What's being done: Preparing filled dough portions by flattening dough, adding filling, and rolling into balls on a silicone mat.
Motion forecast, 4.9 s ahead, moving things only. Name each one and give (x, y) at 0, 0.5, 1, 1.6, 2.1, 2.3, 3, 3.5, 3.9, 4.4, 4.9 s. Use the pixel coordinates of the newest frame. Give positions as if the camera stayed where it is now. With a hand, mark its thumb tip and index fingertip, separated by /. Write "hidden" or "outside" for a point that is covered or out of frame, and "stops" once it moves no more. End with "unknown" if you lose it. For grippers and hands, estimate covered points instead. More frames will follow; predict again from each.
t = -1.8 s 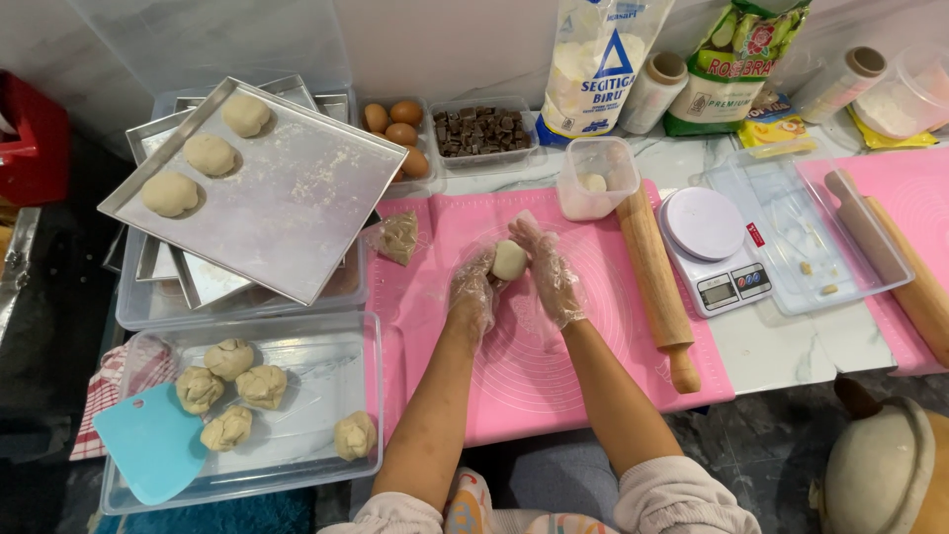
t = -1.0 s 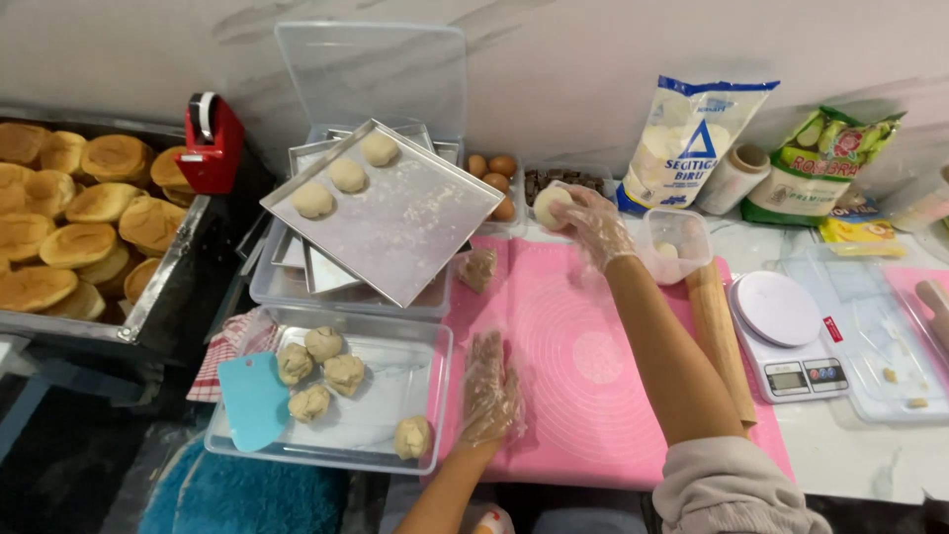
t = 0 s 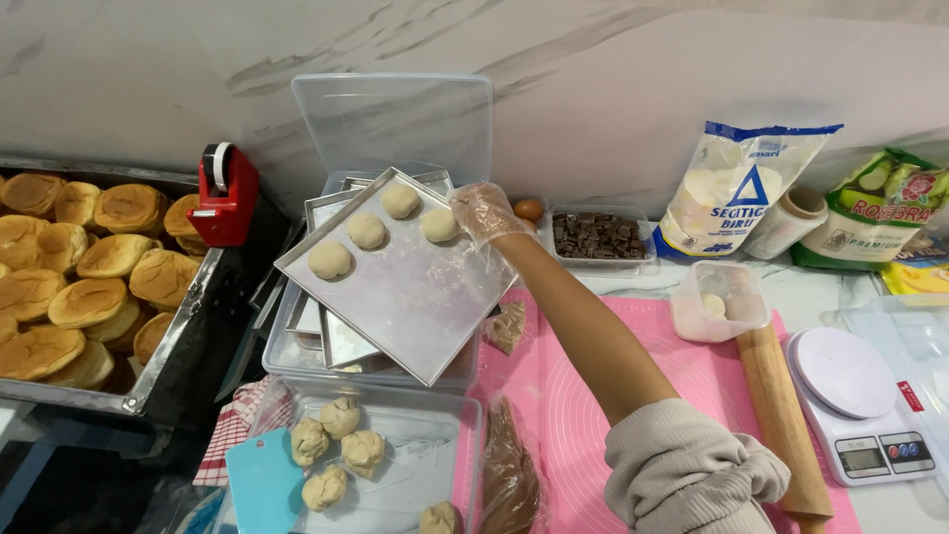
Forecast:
pale dough portion: (439, 519) (439, 519) (439, 519) (439, 519) (439, 519) (443, 512) (427, 488) (396, 472) (391, 483) (388, 491) (417, 490)
left hand: (217, 487)/(227, 451) (238, 210)/(281, 234) (484, 36)/(575, 182) (538, 443)/(520, 402) (445, 490)/(450, 463) outside/(450, 498) (438, 482)/(429, 476) (427, 469)/(425, 452) (396, 452)/(404, 460) (400, 443)/(405, 444) (409, 425)/(426, 473)
right hand: (457, 212)/(455, 216) (444, 240)/(434, 210) (442, 235)/(442, 197) (614, 390)/(618, 371) (635, 403)/(635, 390) (635, 400)/(635, 390) (748, 306)/(738, 304) (697, 313)/(690, 290) (730, 311)/(730, 311) (647, 382)/(639, 386) (666, 347)/(658, 339)

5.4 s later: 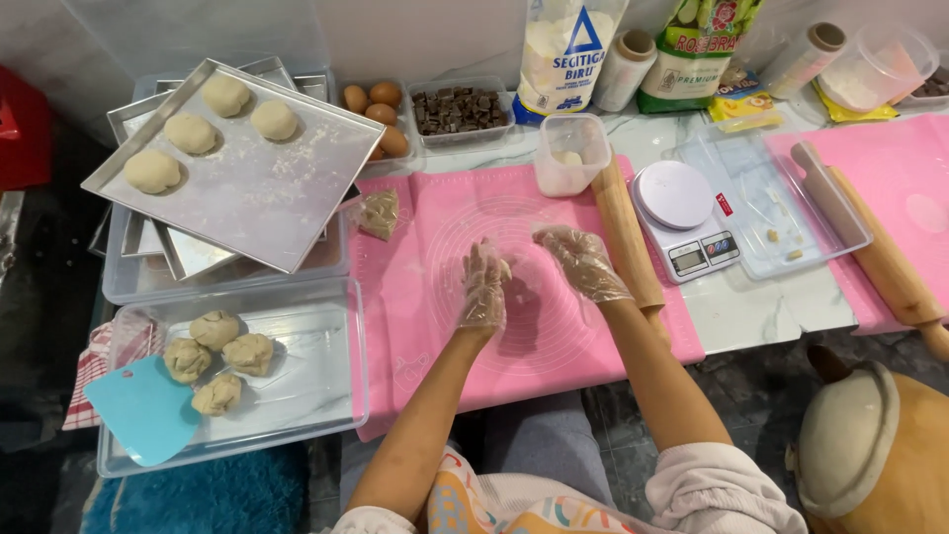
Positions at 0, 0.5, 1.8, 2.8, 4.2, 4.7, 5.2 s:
pale dough portion: (498, 270) (508, 272) (548, 260) (535, 256) (514, 282) (522, 285) hidden
left hand: (497, 257)/(489, 239) (453, 275)/(449, 242) (440, 319)/(434, 286) (452, 316)/(435, 288) (443, 315)/(438, 288) stops
right hand: (542, 234)/(535, 233) (493, 285)/(492, 263) (536, 236)/(539, 248) (526, 253)/(518, 250) (515, 226)/(513, 206) (500, 260)/(509, 223) (500, 272)/(512, 238)

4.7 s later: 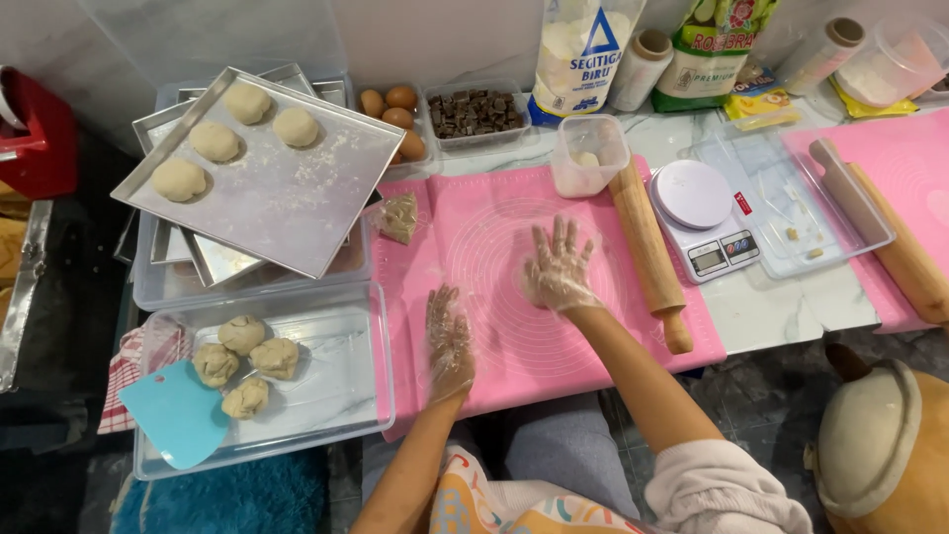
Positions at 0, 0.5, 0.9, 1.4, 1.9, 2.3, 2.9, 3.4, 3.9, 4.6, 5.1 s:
right hand: (516, 264)/(524, 226) (516, 275)/(526, 241) (479, 290)/(498, 261) (508, 293)/(516, 269) (486, 269)/(503, 235) (523, 275)/(535, 242) (519, 266)/(537, 241) (527, 281)/(544, 246) (522, 310)/(525, 276) (524, 279)/(541, 241) (469, 288)/(467, 247)

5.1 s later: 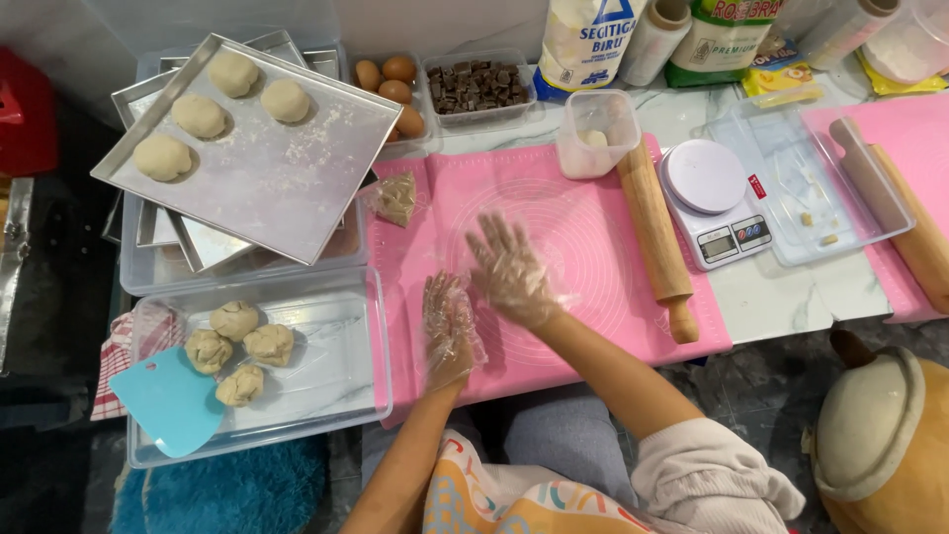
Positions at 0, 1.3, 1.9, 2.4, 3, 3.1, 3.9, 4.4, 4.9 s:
right hand: (470, 272)/(469, 230) (471, 296)/(484, 256) (470, 289)/(486, 248) (497, 243)/(510, 218) (480, 252)/(499, 224) (470, 291)/(485, 256) (541, 282)/(553, 245) (549, 223)/(552, 199) (521, 282)/(528, 249)

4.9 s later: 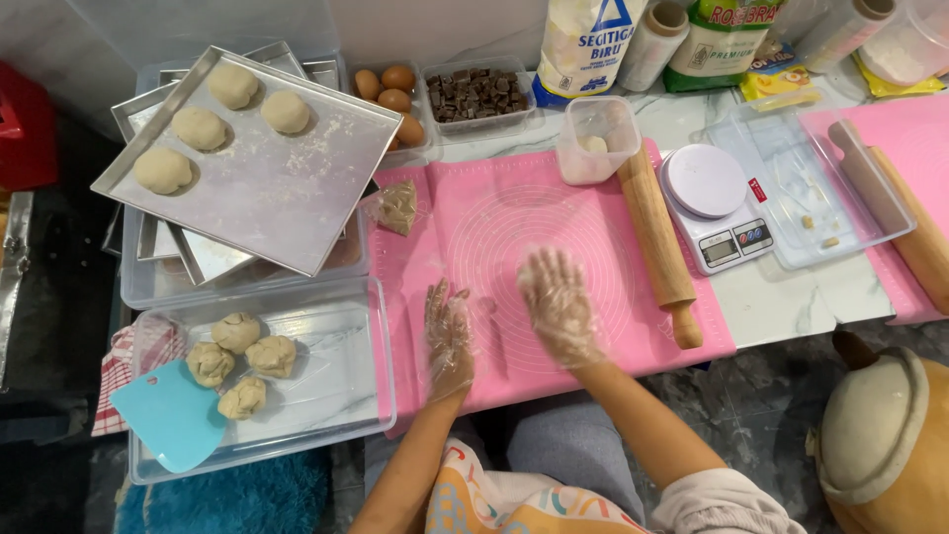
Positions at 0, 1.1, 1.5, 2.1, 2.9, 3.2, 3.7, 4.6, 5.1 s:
right hand: (521, 287)/(528, 254) (544, 232)/(542, 221) (500, 310)/(501, 274) (510, 257)/(514, 235) (537, 248)/(534, 226) (511, 321)/(501, 297) (509, 268)/(512, 254) (636, 241)/(656, 232) (634, 253)/(673, 226)

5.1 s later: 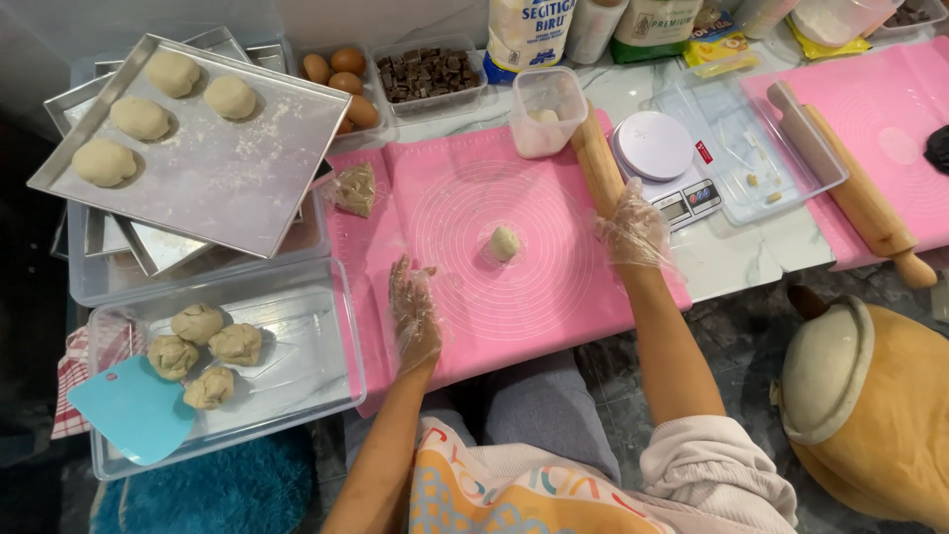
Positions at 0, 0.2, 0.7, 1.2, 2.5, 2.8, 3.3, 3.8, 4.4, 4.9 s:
wooden rolling pin: (607, 184) (620, 151) (510, 204) (498, 236) (522, 253) (517, 263) (520, 230) (527, 211) (515, 240) (513, 262)
left hand: (423, 285)/(437, 271) (424, 285)/(438, 272) (429, 275)/(422, 246) (443, 207)/(435, 198) (425, 235)/(407, 220) (423, 256)/(403, 234) (433, 193)/(418, 183) (440, 169)/(428, 175) (420, 218)/(404, 204) (417, 257)/(396, 234)
right hand: (593, 218)/(629, 190) (606, 214)/(632, 209) (571, 253)/(575, 207) (553, 266)/(545, 218) (611, 248)/(620, 251) (613, 259)/(622, 269) (603, 208)/(619, 240) (601, 186)/(611, 214) (605, 234)/(615, 250) (598, 268)/(616, 262)

